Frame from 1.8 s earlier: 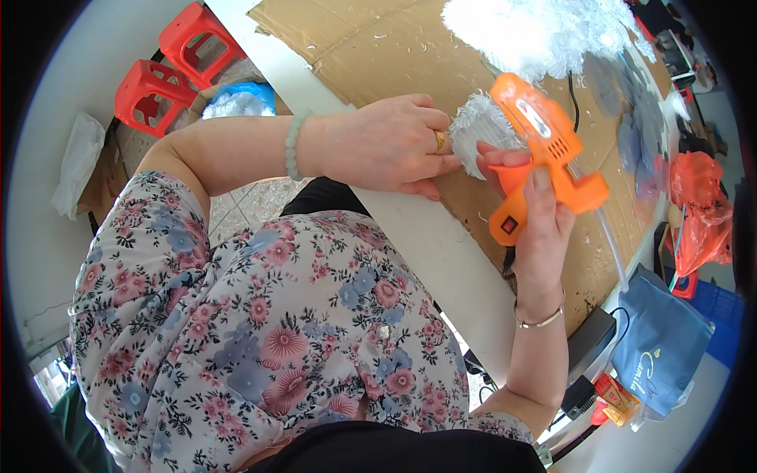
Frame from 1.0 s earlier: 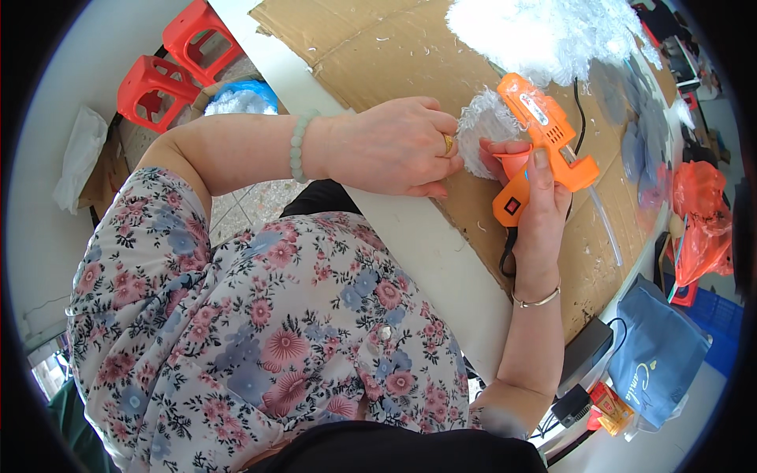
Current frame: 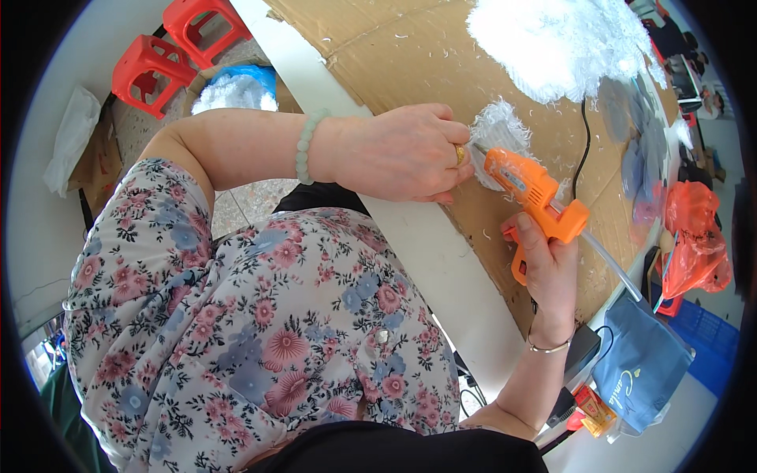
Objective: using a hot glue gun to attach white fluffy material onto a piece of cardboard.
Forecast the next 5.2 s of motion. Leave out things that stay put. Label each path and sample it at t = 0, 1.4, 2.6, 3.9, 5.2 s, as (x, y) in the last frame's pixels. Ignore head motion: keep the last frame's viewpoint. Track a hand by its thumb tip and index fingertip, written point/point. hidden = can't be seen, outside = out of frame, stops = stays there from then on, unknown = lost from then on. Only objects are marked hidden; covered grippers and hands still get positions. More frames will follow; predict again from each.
orange hot glue gun: (541, 203) (549, 237) (556, 244) (549, 237) (593, 178)
white fluffy wing-shaped piece: (499, 135) (507, 152) (505, 152) (502, 149) (502, 142)
left hand: (444, 201)/(454, 166) (435, 196)/(461, 165) (443, 199)/(448, 168) (442, 198)/(446, 169) (471, 125)/(469, 120)
right hand: (521, 216)/(521, 203) (529, 252)/(529, 249) (539, 258)/(536, 255) (527, 262)/(534, 259) (597, 186)/(564, 176)

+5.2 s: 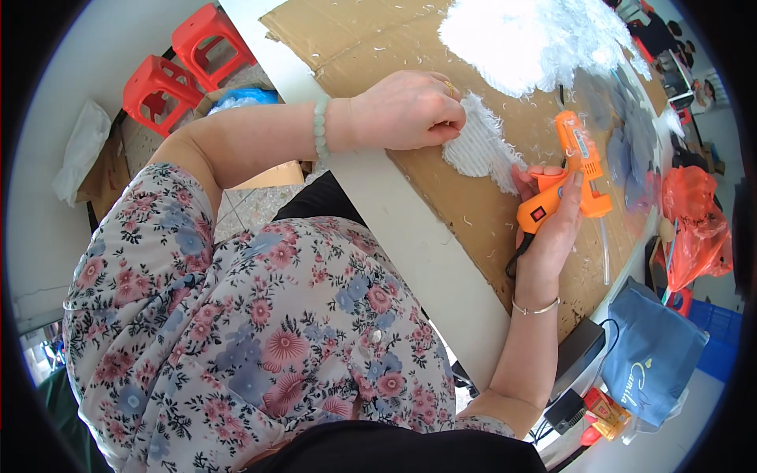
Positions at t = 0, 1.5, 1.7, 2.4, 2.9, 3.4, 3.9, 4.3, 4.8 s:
orange hot glue gun: (576, 169) (575, 172) (574, 172) (574, 169) (570, 169) (571, 168) (573, 169) (617, 218) (562, 263)
white fluffy wing-shaped piece: (483, 144) (498, 147) (498, 144) (502, 138) (501, 133) (495, 130) (496, 128) (502, 145) (514, 152)
left hand: (452, 131)/(449, 126) (450, 160)/(462, 159) (463, 145)/(468, 143) (478, 139)/(491, 122) (488, 117)/(494, 93) (467, 101)/(475, 101) (472, 90)/(485, 96) (482, 107)/(480, 108) (494, 124)/(486, 120)
right hand: (581, 176)/(547, 171) (572, 173)/(542, 173) (572, 171)/(541, 172) (573, 170)/(540, 171) (571, 170)/(539, 171) (571, 169)/(540, 170) (574, 173)/(541, 170) (615, 230)/(583, 210) (547, 282)/(545, 269)

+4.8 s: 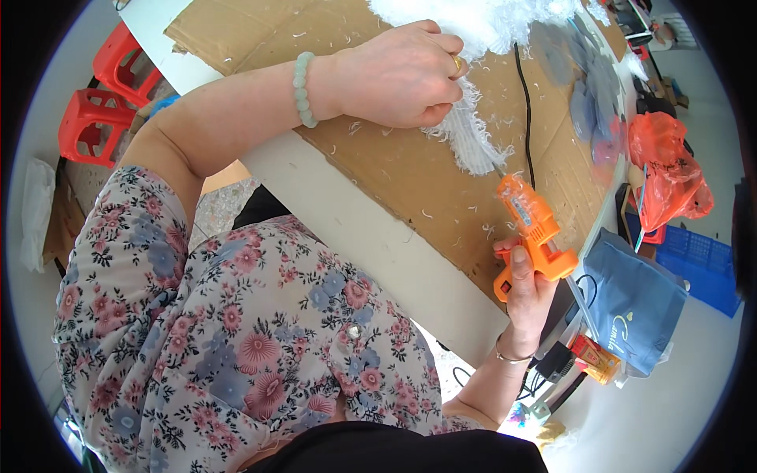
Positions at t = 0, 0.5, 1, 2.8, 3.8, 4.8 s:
orange hot glue gun: (536, 232) (536, 231) (530, 237) (528, 233) (584, 238) (554, 156)
right hand: (523, 254)/(519, 240) (517, 245)/(513, 237) (512, 254)/(510, 245) (509, 256)/(510, 252) (581, 251)/(553, 245) (554, 151)/(527, 142)

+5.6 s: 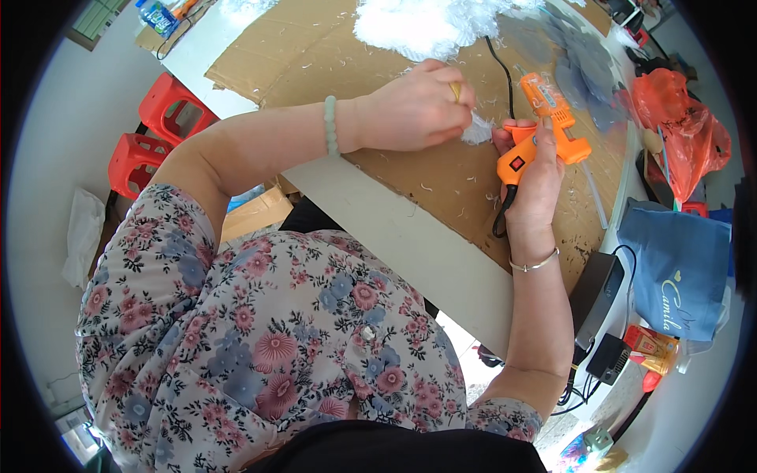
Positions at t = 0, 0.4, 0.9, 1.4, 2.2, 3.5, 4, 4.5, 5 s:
orange hot glue gun: (551, 125) (550, 126) (546, 118) (532, 106) (538, 109) (540, 110) (535, 102) (543, 97) (526, 91)
white fluffy wing-shaped piece: (475, 128) (468, 116) (471, 115) (453, 111) (455, 101) (458, 116) stops
left hand: (452, 129)/(456, 126) (448, 114)/(443, 113) (448, 111)/(447, 107) (448, 99)/(452, 81) (445, 98)/(452, 90) (453, 116)/(452, 115) (453, 106)/(460, 103) (445, 120)/(453, 115) (445, 114)/(459, 108)
right hand: (548, 120)/(523, 122) (544, 122)/(523, 120) (544, 112)/(517, 115) (533, 104)/(504, 102) (535, 101)/(510, 98) (535, 108)/(509, 106) (530, 96)/(504, 94) (534, 93)/(510, 92) (515, 89)/(495, 89)

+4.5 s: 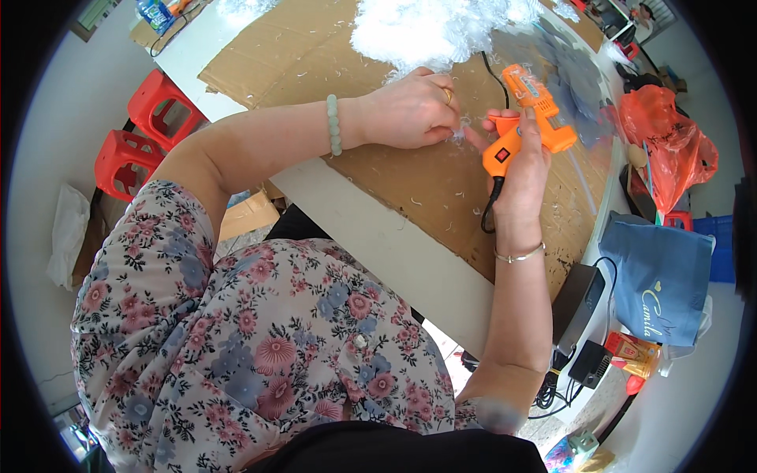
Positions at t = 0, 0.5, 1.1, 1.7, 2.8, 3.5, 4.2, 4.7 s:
orange hot glue gun: (538, 116) (523, 110) stops
white fluffy wing-shaped piece: (457, 132) (455, 136) (429, 104) (438, 116) (428, 107) (428, 107) (441, 114) (434, 110)
left hand: (444, 133)/(451, 129) (445, 128)/(458, 123) (434, 75)/(434, 71) (426, 86)/(447, 83) (404, 61)/(430, 60) (402, 72)/(415, 56) (414, 103)/(438, 74) (434, 86)/(446, 64)
right hand: (530, 112)/(507, 110) (512, 108)/(493, 107) (511, 108)/(495, 104) (507, 108)/(491, 108) stops

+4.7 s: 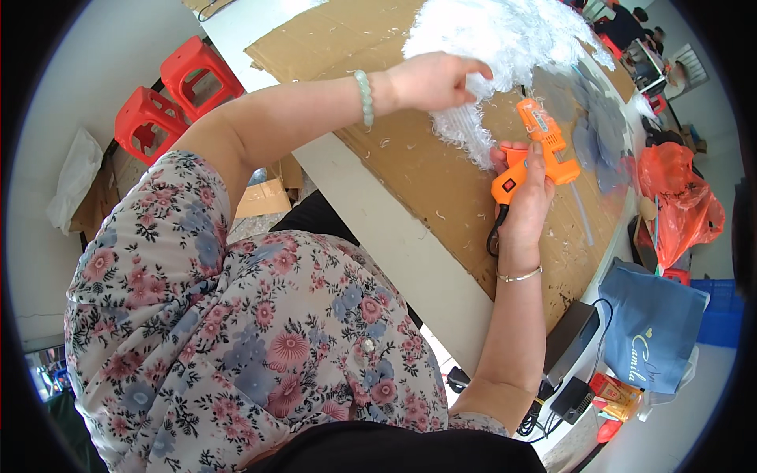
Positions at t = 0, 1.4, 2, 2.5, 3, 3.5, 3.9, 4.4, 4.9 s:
orange hot glue gun: (545, 147) (588, 192) (586, 205) (591, 206) (589, 171) (516, 210) stops
white fluffy wing-shaped piece: (464, 128) outside outside hidden hidden hidden hidden hidden hidden
small white fluff scrap: hidden hidden hidden outside (508, 62) (526, 115) (532, 140) (540, 141) (486, 156)
left hand: (469, 105)/(484, 85) outside outside outside (498, 48)/(504, 50) (515, 104)/(523, 107) (520, 132)/(528, 135) (530, 134)/(539, 136) (525, 84)/(536, 90)
right hand: (537, 144)/(520, 142) (590, 186)/(575, 176) (590, 210)/(581, 189) (595, 205)/(583, 186) (568, 172)/(565, 169) (521, 240)/(537, 206) (540, 188)/(560, 155) (544, 144)/(544, 151) (502, 164)/(498, 156)

